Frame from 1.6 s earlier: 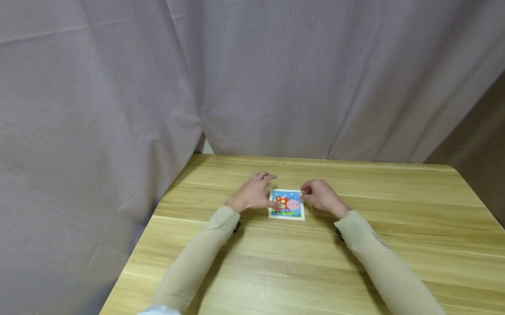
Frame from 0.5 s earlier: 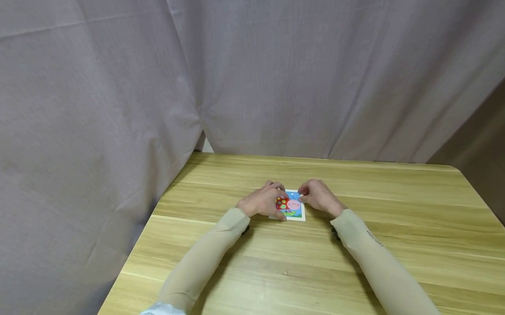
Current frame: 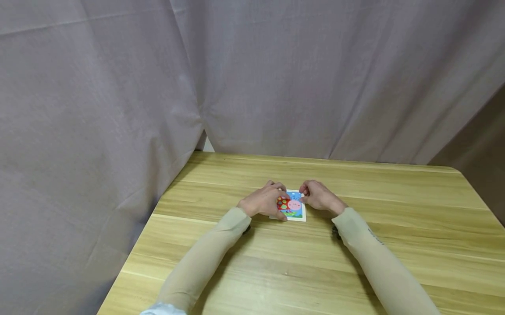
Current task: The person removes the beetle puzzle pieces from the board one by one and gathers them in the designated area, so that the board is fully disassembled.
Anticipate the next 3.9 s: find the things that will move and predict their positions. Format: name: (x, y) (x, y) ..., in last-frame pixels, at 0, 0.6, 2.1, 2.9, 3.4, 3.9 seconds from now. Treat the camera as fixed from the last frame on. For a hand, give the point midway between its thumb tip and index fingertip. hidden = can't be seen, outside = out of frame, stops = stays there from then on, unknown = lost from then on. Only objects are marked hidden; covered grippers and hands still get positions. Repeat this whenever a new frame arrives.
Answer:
blue sky corner puzzle piece: (297, 196) (296, 195) (297, 198) (319, 195) (337, 195) (341, 196)
left hand: (297, 209) (298, 211) (287, 204) stops
right hand: (308, 196) (307, 196) (305, 199) (329, 195) (346, 196) (350, 196)

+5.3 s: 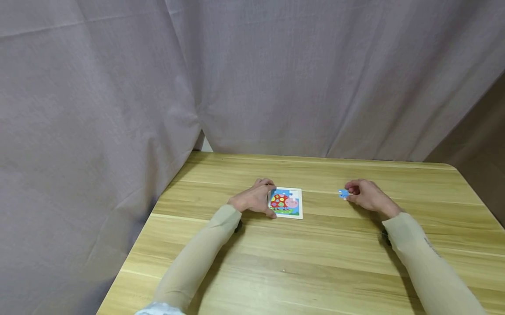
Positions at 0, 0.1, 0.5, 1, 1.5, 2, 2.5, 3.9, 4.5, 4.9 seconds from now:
pink beetle face puzzle piece: (294, 203) (294, 203) (294, 203) (294, 203) (293, 203) (293, 201) (294, 202) (318, 200) (345, 206) (348, 209)
left hand: (284, 202) (284, 202) (284, 202) (285, 201) (289, 207) stops
right hand: (352, 192) (349, 190) (325, 195) (305, 201) (304, 202) (304, 201) (305, 199) (329, 197) (355, 202) (358, 205)

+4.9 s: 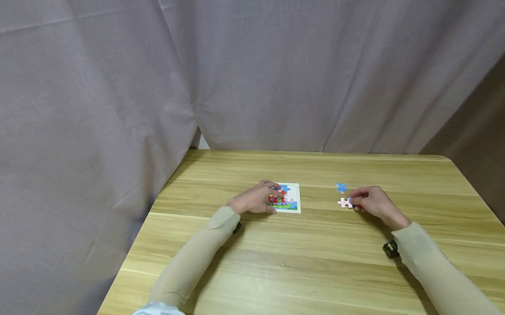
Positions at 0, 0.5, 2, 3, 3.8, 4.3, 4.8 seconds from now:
right hand: (356, 199) (353, 202) (325, 200) (302, 204) (302, 205) (303, 205) (310, 207)

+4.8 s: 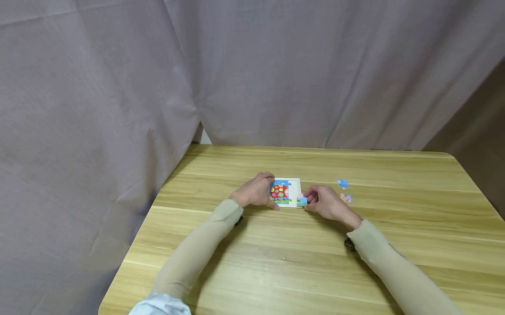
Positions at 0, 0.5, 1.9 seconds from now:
blue and green corner puzzle piece: (302, 201) (323, 204) (350, 213)
right hand: (312, 203) (332, 206) (360, 215)

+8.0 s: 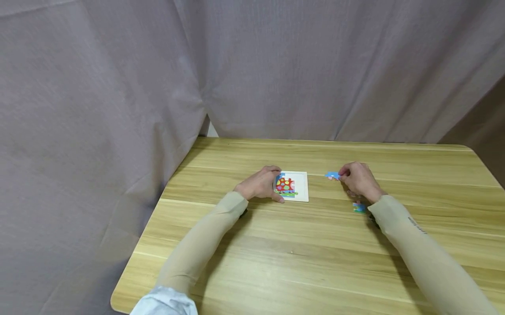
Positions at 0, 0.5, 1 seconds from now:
right hand: (346, 176) (343, 176) (319, 179)

